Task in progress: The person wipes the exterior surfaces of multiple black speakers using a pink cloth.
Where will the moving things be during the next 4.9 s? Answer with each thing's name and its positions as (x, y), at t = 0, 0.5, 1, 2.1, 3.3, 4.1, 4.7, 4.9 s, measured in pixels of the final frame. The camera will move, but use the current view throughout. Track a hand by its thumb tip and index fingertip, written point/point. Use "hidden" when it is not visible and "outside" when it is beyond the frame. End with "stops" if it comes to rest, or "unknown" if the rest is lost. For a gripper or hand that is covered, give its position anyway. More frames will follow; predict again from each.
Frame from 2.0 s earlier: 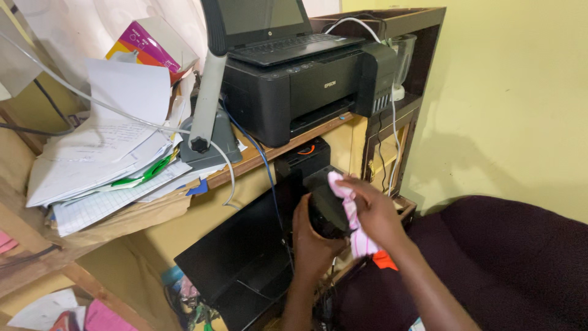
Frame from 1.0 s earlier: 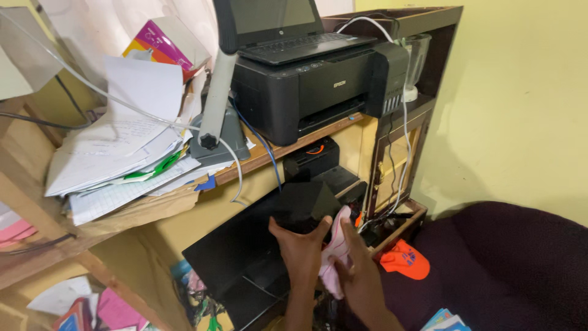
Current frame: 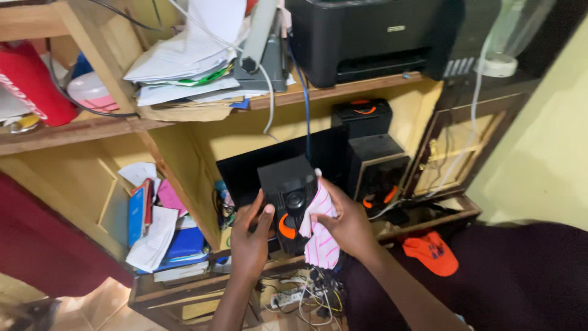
pink striped cloth: (321, 228) (286, 231) (286, 225) (337, 193) (386, 140) (397, 140) (412, 151) (421, 160)
small black speaker with orange trim: (291, 202) (266, 214) (270, 210) (260, 208) stops
small black speaker with orange trim: (362, 117) (362, 117) (362, 117) (362, 117) (378, 110) (389, 99) (415, 101) (421, 108)
left hand: (271, 208)/(262, 191) (254, 224)/(243, 209) (262, 228)/(248, 205) (313, 193)/(318, 187) (367, 127)/(363, 104) (391, 113)/(377, 89) (419, 121)/(393, 85) (429, 129)/(392, 95)
right hand: (313, 215)/(321, 176) (279, 225)/(282, 195) (282, 220)/(285, 194) (336, 192)/(341, 168) (385, 144)/(390, 132) (407, 126)/(406, 122) (423, 124)/(421, 120) (430, 131)/(434, 124)

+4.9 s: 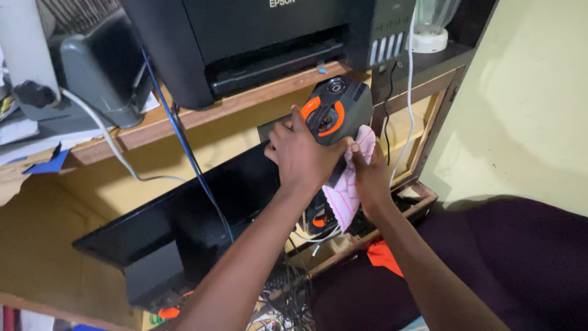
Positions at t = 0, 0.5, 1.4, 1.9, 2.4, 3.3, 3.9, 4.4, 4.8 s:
pink striped cloth: (349, 184) (386, 198) (352, 253) (333, 157) (308, 171) (284, 165) (329, 195) (309, 170) (336, 182)
small black speaker with orange trim: (333, 120) (343, 172) (324, 214) (305, 197) (286, 191) (286, 194) (283, 192) (282, 191) (297, 197)
left hand: (348, 147)/(292, 106) (316, 166)/(305, 158) (302, 212)/(285, 183) (311, 221)/(280, 159) (308, 215)/(265, 156) (297, 211)/(267, 164) (290, 179)/(266, 156) (280, 168)/(262, 157) (280, 168)/(285, 156)
right hand: (352, 146)/(357, 133) (384, 177)/(382, 151) (339, 206)/(340, 177) (331, 168)/(314, 146) (314, 205)/(295, 168) (286, 185)/(259, 162) (336, 170)/(330, 154) (321, 207)/(312, 170) (337, 161)/(334, 151)

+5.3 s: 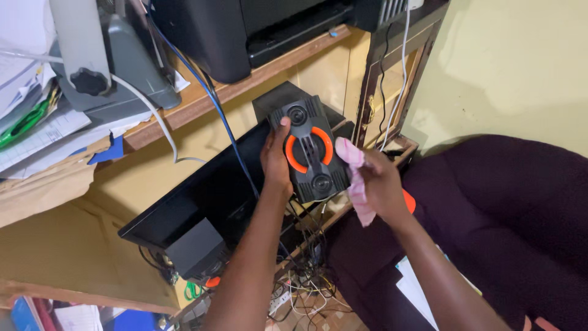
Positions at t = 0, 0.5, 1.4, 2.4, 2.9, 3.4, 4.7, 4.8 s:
pink striped cloth: (356, 179) (327, 121) (339, 138) (339, 156) (334, 168) (340, 158) (329, 140) (332, 116)
small black speaker with orange trim: (308, 150) (309, 159) (313, 158) (308, 150) (304, 144) (307, 142) (316, 131) (317, 144)
left hand: (284, 122)/(288, 118) (309, 125)/(277, 127) (322, 137)/(275, 128) (305, 126)/(267, 124) (306, 124)/(263, 124) (311, 126)/(270, 126) (303, 126)/(295, 113) (314, 130)/(302, 114)
right hand: (356, 168)/(353, 155) (332, 143)/(322, 124) (336, 129)/(340, 114) (347, 172)/(335, 158) (343, 185)/(327, 163) (343, 169)/(333, 156) (323, 181)/(311, 148) (335, 143)/(329, 106)

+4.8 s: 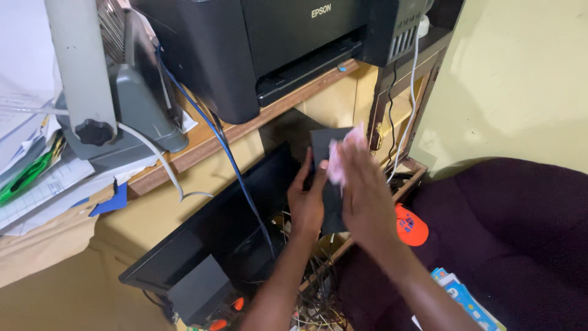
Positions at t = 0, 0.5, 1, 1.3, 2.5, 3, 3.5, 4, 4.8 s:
pink striped cloth: (345, 154) (343, 160) (360, 160) (363, 162) (325, 134) (328, 170) (326, 134) (355, 210) (322, 189)
small black speaker with orange trim: (329, 179) (327, 181) (335, 186) (335, 182) (327, 180) (338, 164) (338, 182) (336, 177) (326, 171)
left hand: (326, 166)/(312, 147) (311, 168)/(304, 160) (321, 184)/(317, 162) (317, 178)/(314, 159) (303, 165)/(314, 161) (309, 164)/(321, 160) (310, 168)/(319, 166) (305, 173)/(311, 171) (298, 175)/(306, 169)
right hand: (349, 182)/(343, 144) (331, 199)/(324, 164) (346, 181)/(364, 145) (340, 179)/(367, 137) (324, 159)/(328, 124) (323, 203)/(313, 170) (345, 147)/(349, 118) (377, 202)/(350, 182) (333, 214)/(321, 187)

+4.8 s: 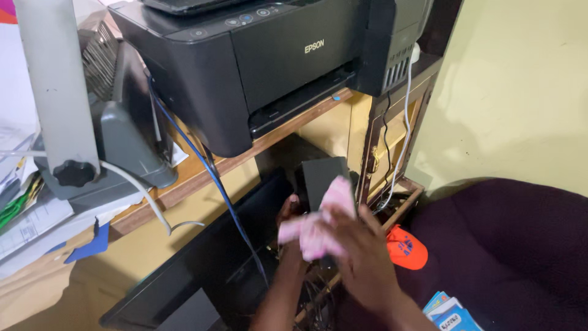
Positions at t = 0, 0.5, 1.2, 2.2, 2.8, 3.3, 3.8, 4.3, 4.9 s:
pink striped cloth: (322, 223) (328, 194) (328, 172) (341, 205) (337, 213) (338, 183) (308, 221) (303, 227) (294, 246)
small black speaker with orange trim: (323, 198) (328, 218) (321, 215) (312, 209) (303, 217) (316, 208) (299, 224) (294, 234) (282, 239)
left hand: (295, 202)/(303, 196) (298, 200)/(309, 197) (291, 196)/(302, 191) (278, 200)/(285, 189) (321, 218)/(310, 187) (340, 214)/(270, 194) (316, 247)/(261, 195) (312, 266)/(266, 202) (296, 268)/(255, 199)
right hand: (333, 249)/(320, 221) (348, 189)/(341, 168) (329, 191)/(333, 159) (339, 222)/(347, 191) (331, 223)/(340, 197) (337, 189)/(340, 162) (314, 225)/(302, 203) (296, 219)/(300, 201) (315, 250)/(271, 231)

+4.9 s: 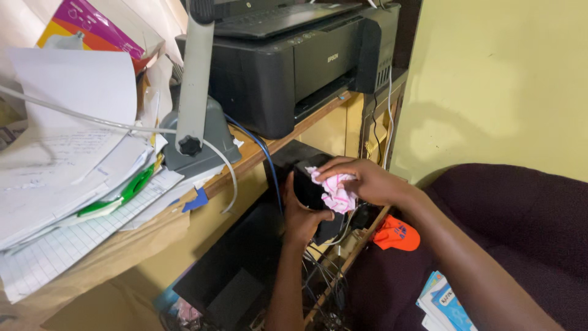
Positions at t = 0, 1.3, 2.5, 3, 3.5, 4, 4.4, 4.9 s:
pink striped cloth: (336, 188) (313, 187) (303, 178) (297, 171) (319, 154) (318, 161) (309, 184) (308, 172)
small black speaker with orange trim: (317, 198) (322, 205) (320, 204) (320, 196) (322, 188) (329, 195) (322, 205) (315, 195)
left hand: (331, 217)/(292, 172) (339, 219)/(303, 175) (334, 193)/(308, 169) (345, 215)/(305, 172) (338, 213)/(292, 165) (343, 221)/(300, 167) (334, 211)/(296, 168) (331, 220)/(292, 174)
right hand: (351, 190)/(319, 180) (327, 201)/(311, 184) (309, 190)/(304, 173) (302, 170)/(296, 161) (327, 158)/(320, 150) (323, 162)/(317, 152) (328, 198)/(313, 186) (325, 183)/(309, 164)

